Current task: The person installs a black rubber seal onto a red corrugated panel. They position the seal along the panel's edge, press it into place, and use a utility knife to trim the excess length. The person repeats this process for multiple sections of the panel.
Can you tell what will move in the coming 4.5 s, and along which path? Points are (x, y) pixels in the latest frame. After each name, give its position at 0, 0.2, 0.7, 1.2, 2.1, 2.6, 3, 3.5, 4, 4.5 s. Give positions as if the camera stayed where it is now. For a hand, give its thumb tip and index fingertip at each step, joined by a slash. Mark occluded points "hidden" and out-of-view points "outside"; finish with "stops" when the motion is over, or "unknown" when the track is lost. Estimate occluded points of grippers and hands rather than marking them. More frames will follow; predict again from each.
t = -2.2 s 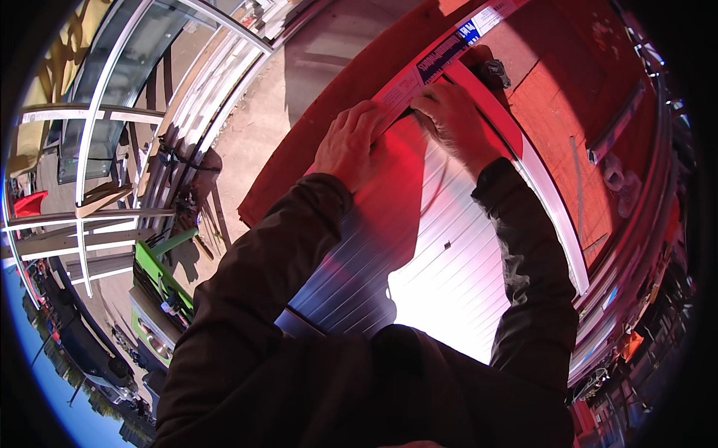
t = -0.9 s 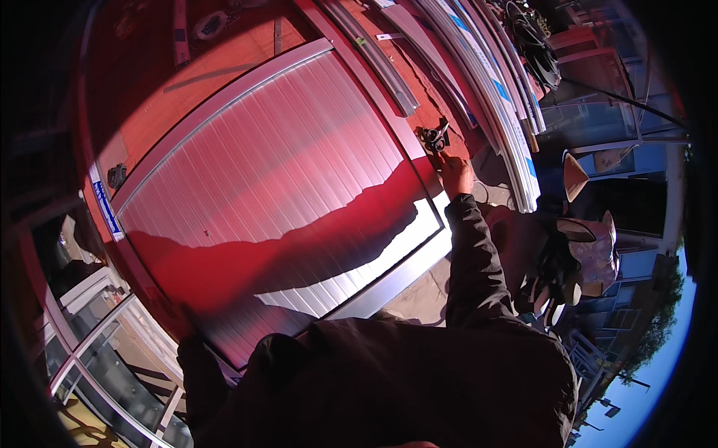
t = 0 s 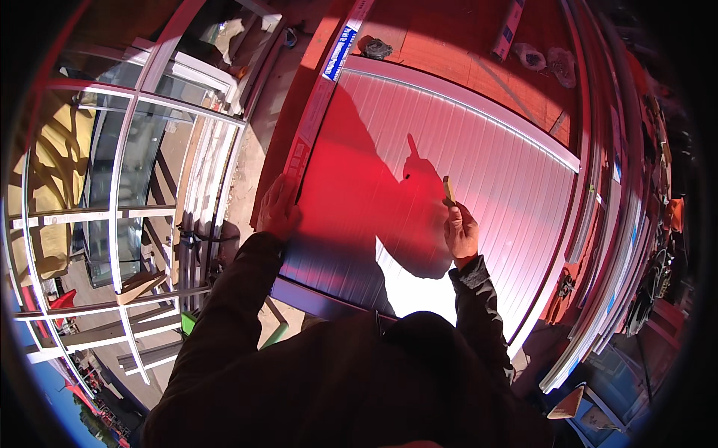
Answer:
yellow utility knife: (448, 193) (365, 100) (350, 95) (314, 196) (291, 279) (317, 272) (423, 271) hidden hidden hidden
left hand: (294, 206)/(292, 178) (302, 207)/(300, 179) (306, 209)/(303, 181) (305, 196)/(305, 175) (301, 184)/(304, 173) (306, 197)/(299, 174) (297, 197)/(288, 175) (281, 346)/(275, 346) (249, 372)/(251, 371) (246, 373)/(246, 374)
right hand: (457, 209)/(449, 200) (373, 113)/(367, 106) (359, 102)/(352, 97) (325, 204)/(320, 187) (308, 281)/(303, 270) (328, 279)/(330, 271) (418, 280)/(432, 272) (440, 242)/(450, 239) (388, 274)/(397, 266) (346, 325)/(353, 319)

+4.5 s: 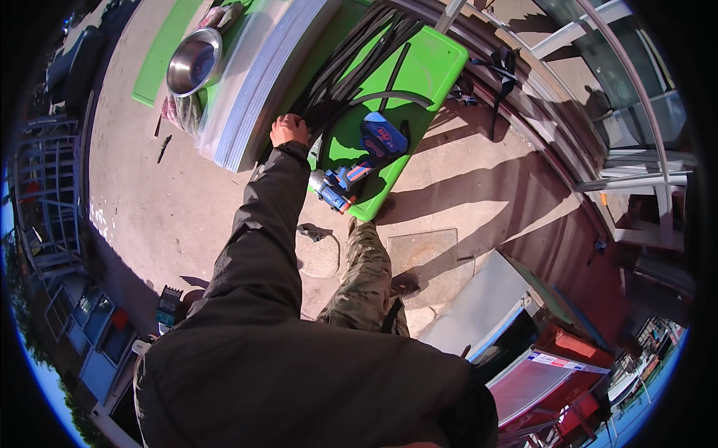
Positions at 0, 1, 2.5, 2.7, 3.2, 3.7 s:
black rubber seal strip: (317, 116) (489, 390) (439, 440) (441, 439) (490, 437) (484, 443)
black-handled scissors: (426, 441) (426, 441) (426, 441) (426, 441) (421, 440) outside
left hand: (302, 122)/(296, 120) (549, 352)/(545, 358) (444, 440)/(443, 435) (442, 446)/(440, 443) (443, 447)/(441, 444) outside
right hand: (450, 360)/(452, 362) (455, 415)/(450, 405) (442, 447)/(444, 442) (444, 441)/(444, 434) (422, 429)/(420, 431) outside

